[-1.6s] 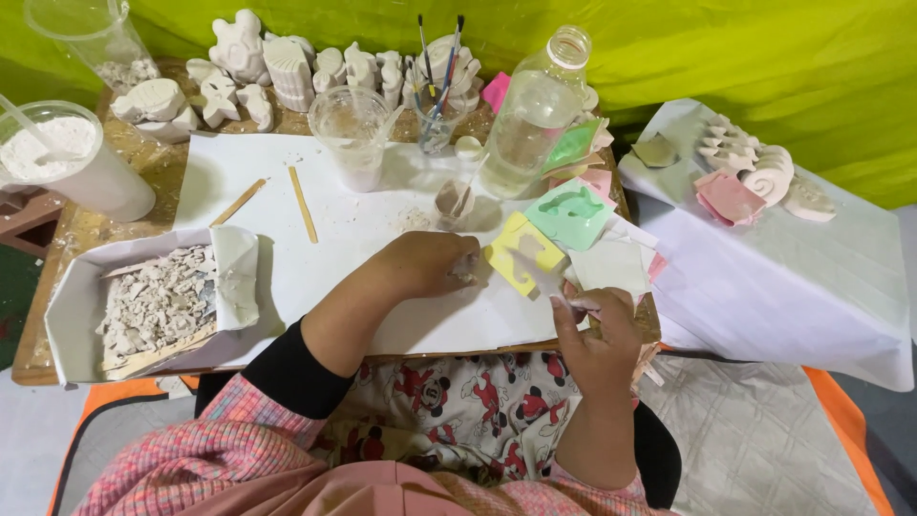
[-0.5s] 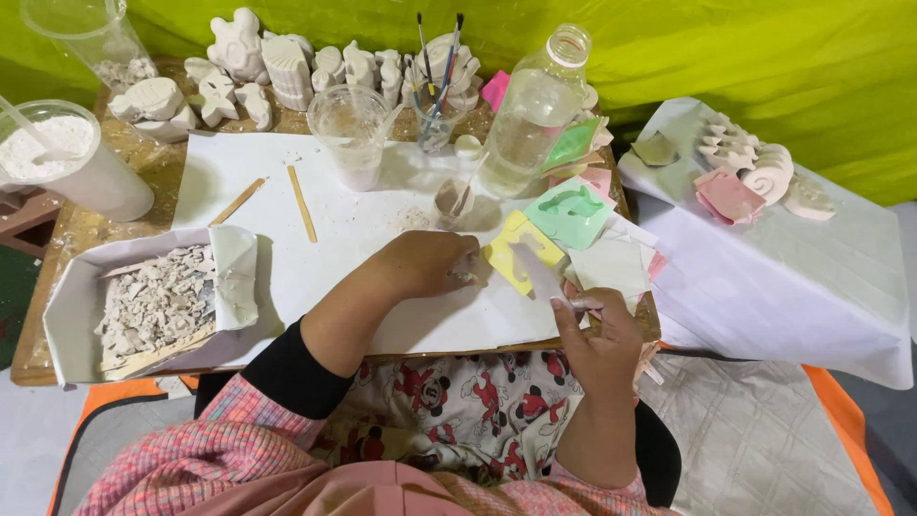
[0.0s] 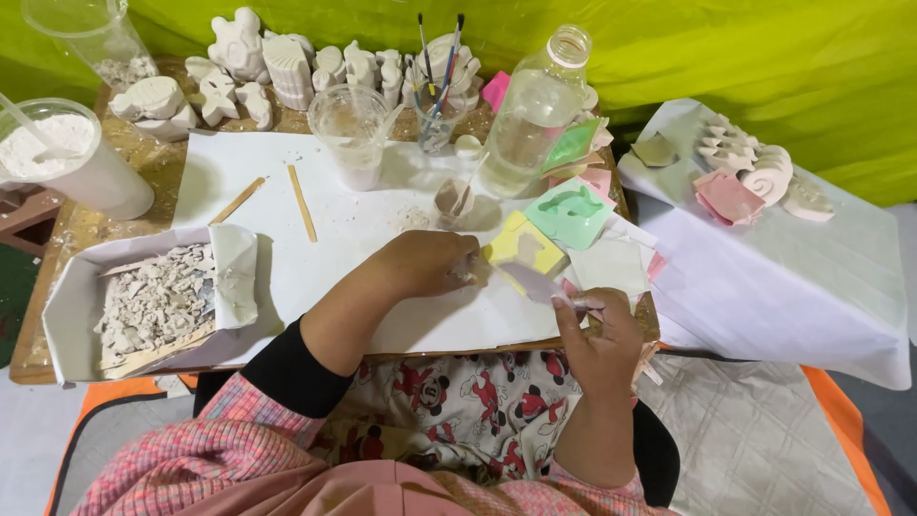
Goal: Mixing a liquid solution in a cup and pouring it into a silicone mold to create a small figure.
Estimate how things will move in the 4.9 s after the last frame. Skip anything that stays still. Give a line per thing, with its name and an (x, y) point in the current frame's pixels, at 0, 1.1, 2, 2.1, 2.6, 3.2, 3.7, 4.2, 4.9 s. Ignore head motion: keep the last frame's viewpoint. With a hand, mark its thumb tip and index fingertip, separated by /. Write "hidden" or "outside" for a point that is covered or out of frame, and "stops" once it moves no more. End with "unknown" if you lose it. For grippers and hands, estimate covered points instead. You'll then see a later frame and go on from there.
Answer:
small piece of white paper: (533, 282) (545, 268) (559, 264) (543, 274) (531, 296) (585, 267) (571, 269) (559, 261) (519, 292)
right hand: (558, 298)/(575, 307) (566, 282)/(581, 294) (568, 289)/(581, 300) (574, 278)/(586, 294) (556, 296)/(565, 305) (564, 295)/(579, 307) (555, 287)/(570, 299) (571, 277)/(579, 294) (548, 296)/(565, 306)

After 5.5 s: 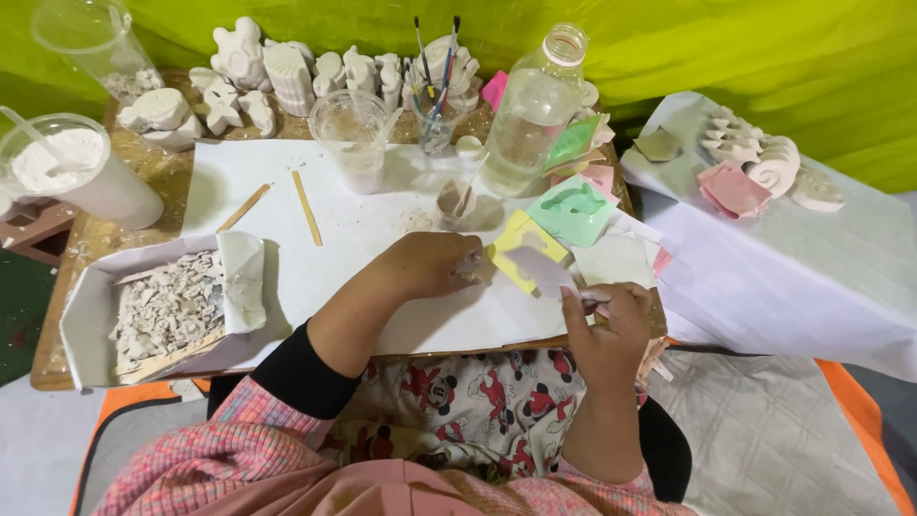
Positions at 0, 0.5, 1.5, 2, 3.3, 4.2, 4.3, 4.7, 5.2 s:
small piece of white paper: (540, 269) (532, 285) (567, 256) (559, 262) (532, 292) (541, 274) (559, 262) (539, 283) (528, 293)

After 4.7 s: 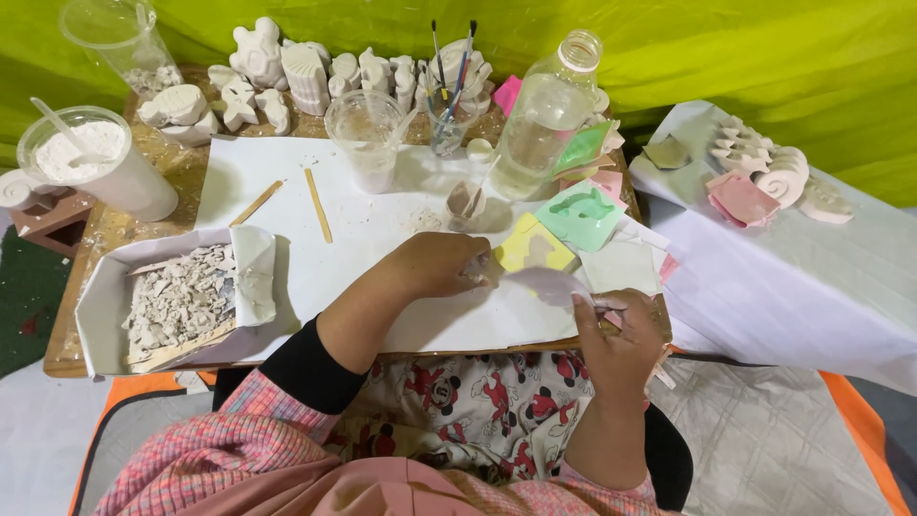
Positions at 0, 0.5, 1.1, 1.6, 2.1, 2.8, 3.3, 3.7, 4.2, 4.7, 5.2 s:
small piece of white paper: (547, 285) (536, 295) (536, 287) (539, 285) (540, 279) (536, 283) (564, 266) (544, 279) (536, 287) (538, 281) (562, 267)
small clear plastic cup: (479, 268) (477, 269) (477, 267) (478, 268) (479, 267) (481, 269) (479, 268) (480, 269) (479, 269) (482, 225) (460, 214)
left hand: (478, 281)/(480, 259) (479, 281)/(480, 261) (478, 279)/(479, 260) (475, 279)/(480, 260) (476, 282)/(480, 262) (481, 281)/(482, 263) (476, 281)/(481, 259) (481, 281)/(484, 263) (476, 281)/(482, 261) (495, 224)/(490, 199) (474, 233)/(450, 180)

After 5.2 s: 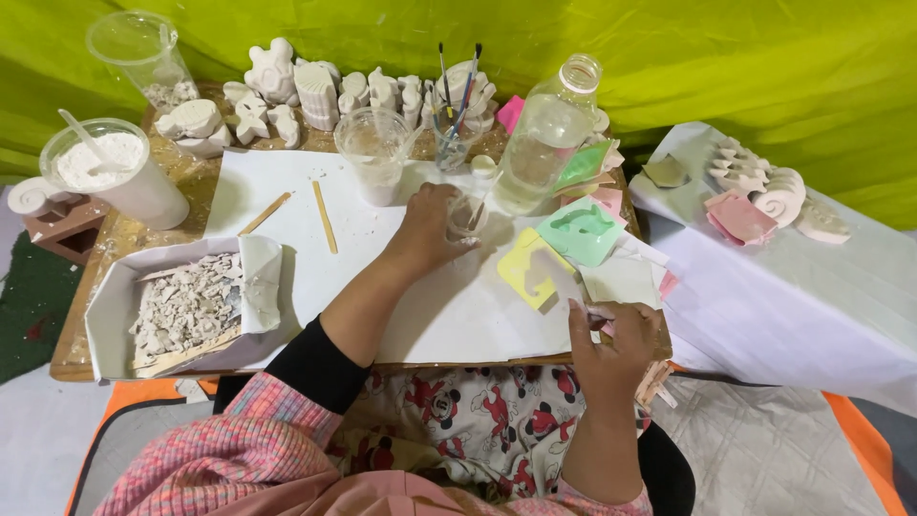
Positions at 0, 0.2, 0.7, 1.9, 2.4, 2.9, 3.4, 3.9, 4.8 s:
small piece of white paper: (562, 280) (530, 302) (581, 268) (620, 275) (596, 273) (591, 286) (565, 279) hidden hidden
small plaster-coated mixing cup: (467, 218) (467, 219) (469, 215) (453, 181) (449, 180) (449, 182) (452, 179) (454, 178) (463, 180)
plaster-coated stirring stick: (479, 209) (479, 209) (487, 196) (447, 146) (440, 146) (442, 148) (446, 147) (446, 146) (459, 147)
left hand: (476, 246)/(453, 194) (469, 252)/(455, 206) (477, 238)/(468, 200) (471, 216)/(462, 175) (462, 217)/(458, 177) (459, 215)/(457, 175) (459, 220)/(457, 175) (458, 219)/(457, 171) (471, 213)/(464, 167)
right hand: (570, 298)/(590, 315) (555, 312)/(574, 320) (579, 294)/(591, 310) (618, 288)/(624, 299) (598, 310)/(610, 302) (631, 335)/(617, 302) (562, 130)/(659, 84) (514, 162)/(586, 116) (502, 170)/(575, 112)

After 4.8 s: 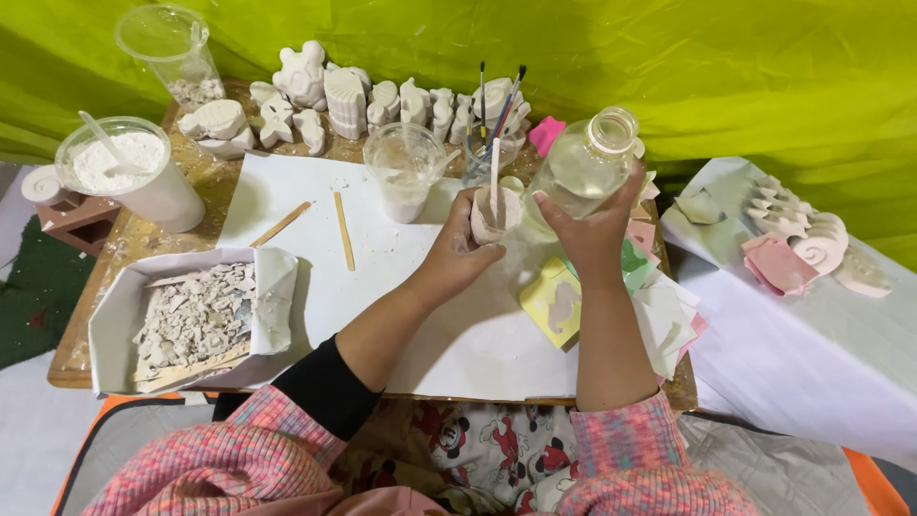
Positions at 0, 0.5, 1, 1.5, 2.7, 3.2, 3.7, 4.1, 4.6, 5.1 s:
clear plastic water bottle: (582, 172) (581, 175) (577, 181) (569, 190) (595, 186) (593, 185) (592, 186) (586, 186) (581, 183) (589, 175)
right hand: (534, 202)/(621, 150) (536, 199)/(615, 155) (542, 202)/(618, 162) (540, 191)/(602, 166) (572, 189)/(604, 174) (576, 183)/(603, 171) (574, 184)/(601, 172) (566, 186)/(595, 172) (555, 186)/(622, 165) (555, 194)/(628, 157)

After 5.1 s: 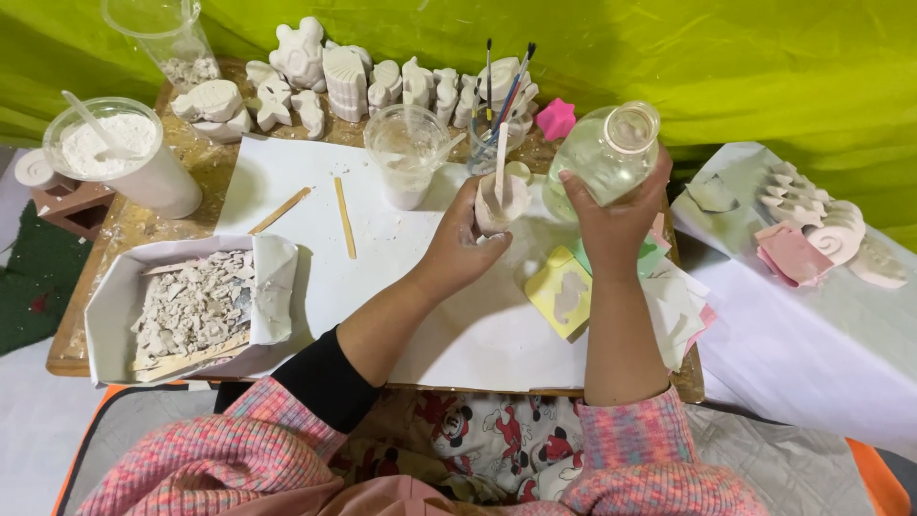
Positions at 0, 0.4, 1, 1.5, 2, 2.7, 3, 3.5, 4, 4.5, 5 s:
clear plastic water bottle: (603, 159) (606, 156) (620, 142) stops
small plaster-coated mixing cup: (500, 202) (502, 203) (513, 216) (519, 234) (513, 221) (512, 220) (508, 214) (517, 234) (515, 223) (515, 231) (519, 224)
plaster-coated stirring stick: (502, 162) (503, 165) (512, 181) (527, 196) (538, 197) (541, 199) (538, 204) (528, 206) (539, 211) (522, 212) (536, 204)
left hand: (509, 235)/(509, 179) (507, 236)/(508, 183) (521, 250)/(522, 204) (517, 266)/(531, 218) (509, 251)/(517, 207) (514, 251)/(522, 205) (514, 244)/(518, 195) (514, 264)/(527, 222) (518, 250)/(525, 205) (520, 258)/(528, 216) (529, 255)/(526, 207)
right hand: (565, 178)/(643, 139) (565, 167)/(650, 134) (601, 153)/(714, 143) (528, 198)/(535, 167) (543, 192)/(549, 186) (556, 187)/(559, 188) (540, 199)/(546, 198) (525, 199)/(531, 197) (540, 197)/(545, 197) (525, 207)/(534, 204) (539, 190)/(546, 190)

